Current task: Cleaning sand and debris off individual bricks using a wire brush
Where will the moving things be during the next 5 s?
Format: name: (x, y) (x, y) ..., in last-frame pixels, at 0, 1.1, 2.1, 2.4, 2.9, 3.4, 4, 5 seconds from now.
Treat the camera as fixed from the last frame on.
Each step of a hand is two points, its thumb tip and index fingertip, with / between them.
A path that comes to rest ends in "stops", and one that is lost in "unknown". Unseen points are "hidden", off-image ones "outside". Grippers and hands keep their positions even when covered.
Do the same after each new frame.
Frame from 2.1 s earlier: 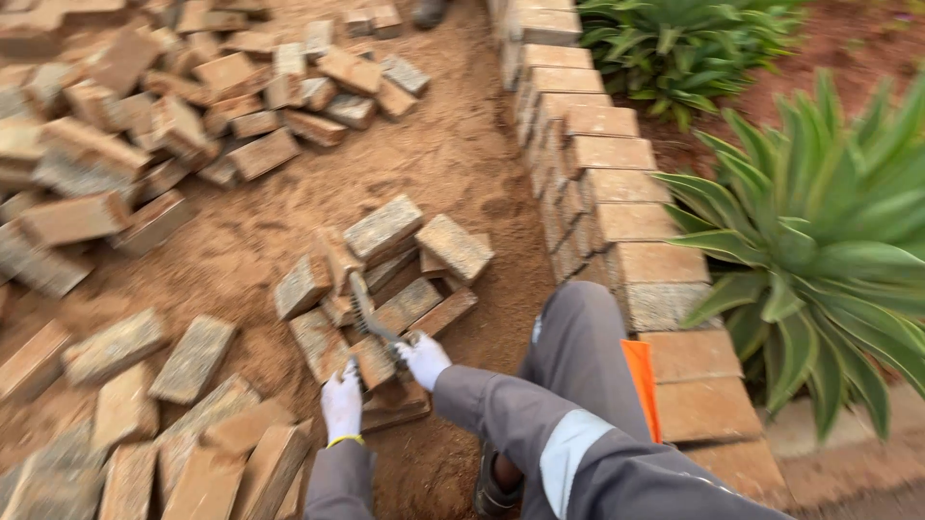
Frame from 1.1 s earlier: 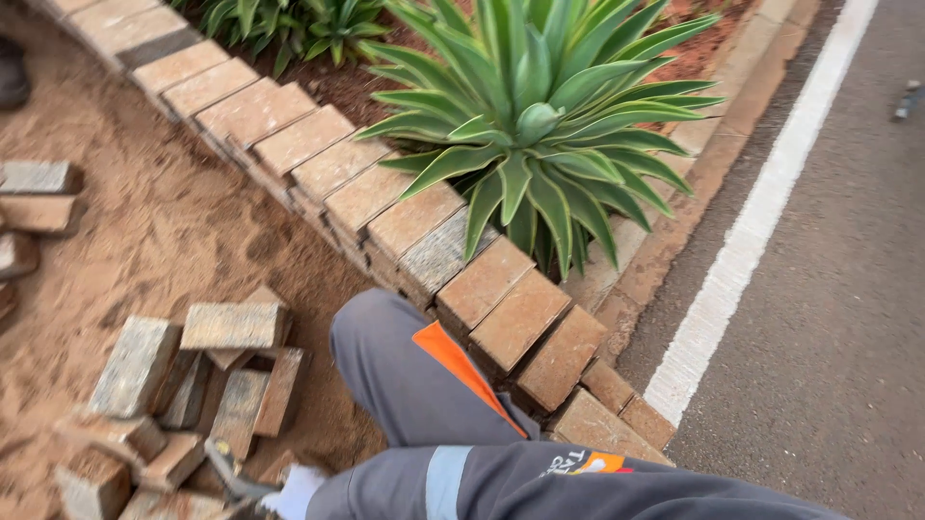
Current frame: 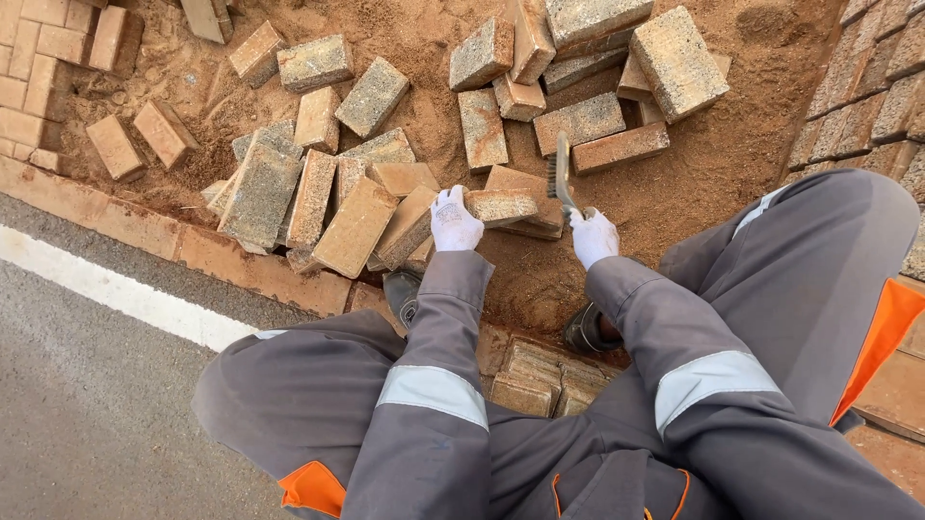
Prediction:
wire brush: (562, 176) (524, 185) (561, 191) (499, 188) (552, 179) (569, 174) (573, 175) (574, 160)
reddish-brown paving brick: (499, 207) (489, 211) (496, 208) (491, 215) (474, 195) (506, 210) (508, 208) (497, 203)
left hand: (466, 224)/(466, 195) (457, 226)/(463, 197) (461, 223)/(461, 196) (461, 231)/(452, 201) (464, 193)/(448, 206) (477, 212)/(468, 226) (468, 196)/(473, 222) (468, 175)/(461, 205)
right hand: (566, 213)/(574, 216) (544, 215)/(554, 213) (570, 222)/(585, 225) (527, 221)/(537, 220) (565, 209)/(563, 213) (584, 213)/(578, 219) (570, 202)/(563, 228) (578, 190)/(568, 212)

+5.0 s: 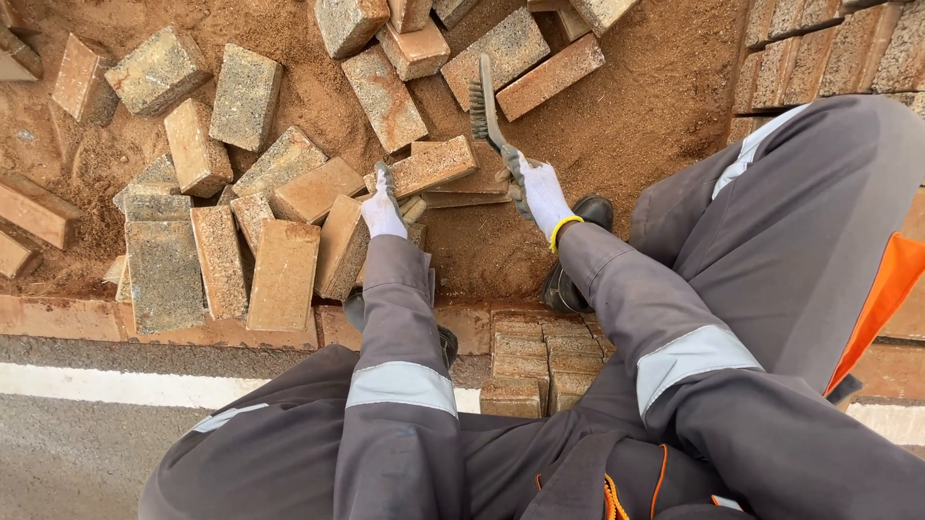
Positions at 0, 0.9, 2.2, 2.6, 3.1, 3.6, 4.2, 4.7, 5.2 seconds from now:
wire brush: (488, 108) (491, 150) (476, 45) outside outside outside outside outside outside
reddish-brown paving brick: (425, 168) (430, 152) (175, 297) stops
speckled sandy paving brick: (603, 9) (603, 9) (603, 9) (603, 9) (603, 9) (603, 9) (603, 9) outside (443, 153)
left hand: (378, 155)/(386, 184) (385, 165)/(387, 179) (233, 242)/(246, 250) (288, 211)/(295, 207) (457, 191)/(409, 161) (468, 194)/(469, 134) (597, 16)/(594, 38) outside (444, 174)/(402, 169)
right hand: (504, 144)/(501, 171) (516, 170)/(536, 186) (534, 95)/(561, 115) (581, 42)/(573, 59) outside outside outside outside outside

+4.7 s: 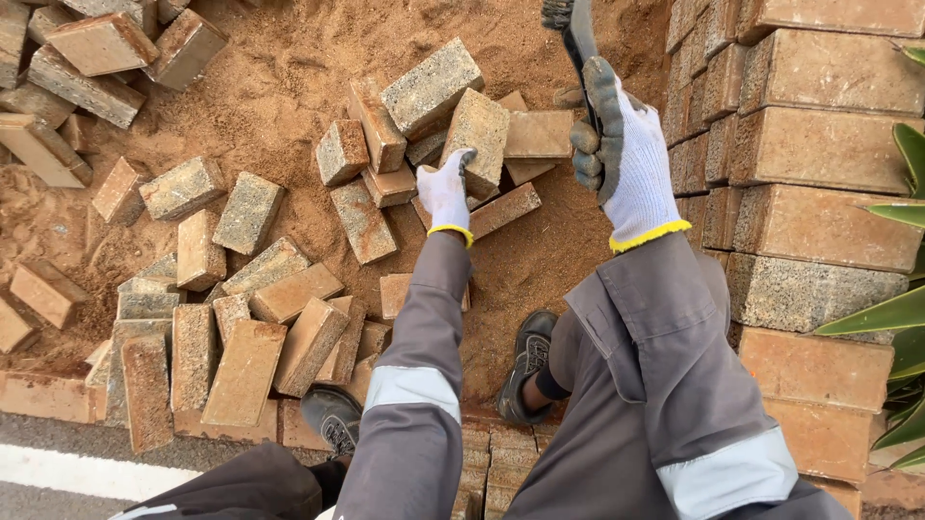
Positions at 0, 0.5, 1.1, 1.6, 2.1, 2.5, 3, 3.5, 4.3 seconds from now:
wire brush: (578, 32) (494, 84) (387, 277) (371, 294) (401, 273) (412, 281) (435, 269) (419, 267) (441, 265)
speckled sandy paving brick: (477, 140) (392, 283) (390, 298) (403, 295) (398, 299) stops
left hand: (471, 148)/(444, 173) (396, 298)/(362, 292) (394, 315)/(361, 287) (401, 320)/(367, 282) (399, 321)/(363, 285) stops
right hand: (600, 62)/(566, 102) (523, 108)/(530, 133) (438, 283)/(442, 287) (409, 325)/(424, 315) (429, 310)/(442, 300) (439, 318)/(453, 307) (448, 298)/(466, 289) (434, 302)/(443, 299) (455, 295)/(466, 298)

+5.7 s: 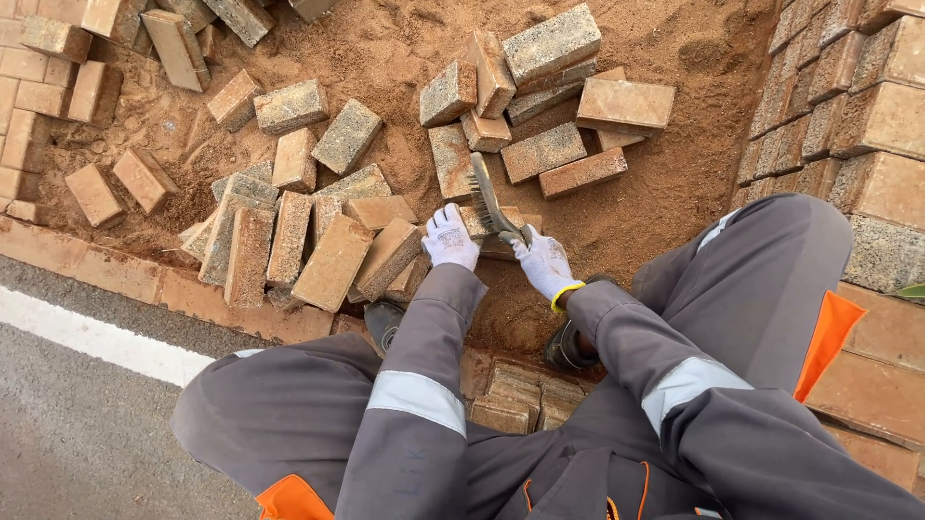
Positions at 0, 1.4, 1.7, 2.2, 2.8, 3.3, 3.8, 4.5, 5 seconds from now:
wire brush: (488, 199) (467, 199) (468, 181) (474, 163) (475, 175) (513, 161) (503, 170) (463, 164) (489, 156)
speckled sandy paving brick: (488, 224) (495, 202) stops
left hand: (479, 244)/(449, 207) (503, 226)/(470, 203) stops
right hand: (509, 239)/(521, 235) (506, 232)/(509, 224) (513, 210)/(515, 199) (504, 200)/(509, 189) (514, 211)/(514, 197) (535, 198)/(545, 185) (532, 205)/(541, 195) (500, 206)/(504, 195) (511, 194)/(524, 189)

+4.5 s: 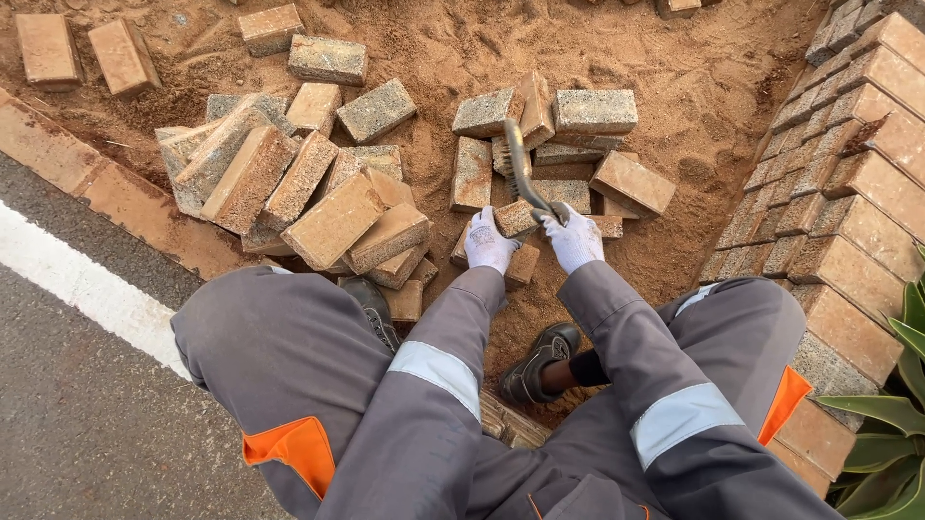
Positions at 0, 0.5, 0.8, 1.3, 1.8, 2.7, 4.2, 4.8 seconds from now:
wire brush: (519, 168) (541, 171) (539, 174) (565, 175) (530, 172) (537, 204) (530, 222) (508, 193)
speckled sandy paving brick: (515, 218) (519, 217) (517, 219) (516, 221) (509, 226) (491, 219) (475, 230) (473, 231)
left hand: (518, 243)/(490, 209) (519, 244)/(492, 211) (521, 243)/(490, 210) (520, 247)/(493, 213) (506, 247)/(497, 211) (486, 235)/(474, 196) (448, 245)/(445, 208) (442, 242)/(442, 206)
right hand: (539, 218)/(542, 210) (549, 211)/(558, 213) (558, 218)/(563, 215) (565, 220)/(577, 227) (538, 221)/(543, 219) (521, 240)/(527, 241) (534, 257)/(540, 260) (524, 244)/(513, 244)

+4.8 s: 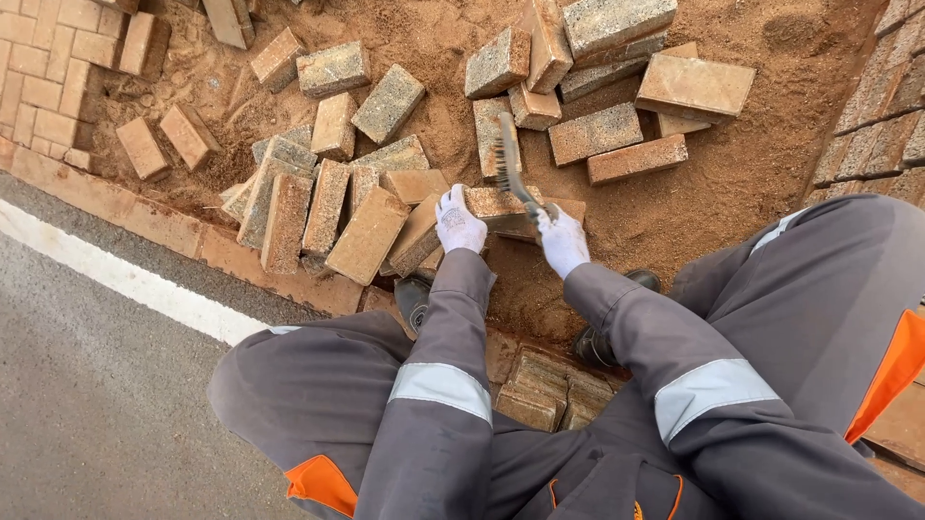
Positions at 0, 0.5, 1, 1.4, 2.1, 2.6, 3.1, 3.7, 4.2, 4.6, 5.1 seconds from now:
wire brush: (512, 163) (470, 177) (511, 175) (487, 178) (571, 187) (554, 194) (566, 144) (559, 142) (541, 171) (575, 138) (591, 151)
speckled sandy paving brick: (500, 205) (500, 201) (489, 200) (495, 199) (490, 203) (481, 207) (530, 191) (536, 187) stops
left hand: (470, 226)/(462, 188) (467, 221)/(459, 186) (466, 217)/(459, 181) (464, 215)/(456, 179) (480, 222)/(468, 189) (499, 203)/(502, 188) (540, 218)/(504, 195) (543, 219)/(509, 191) (542, 216)/(510, 190) (544, 219)/(513, 193) (549, 222)/(514, 198)
right hand: (542, 216)/(534, 215) (510, 217)/(511, 216) (540, 222)/(544, 220) (520, 218)/(525, 221) (566, 222)/(579, 230) (565, 229)/(576, 234) (573, 185)/(581, 200) (588, 180)/(601, 171) (586, 206)/(593, 195) (614, 179)/(622, 167) (619, 178)/(648, 185)

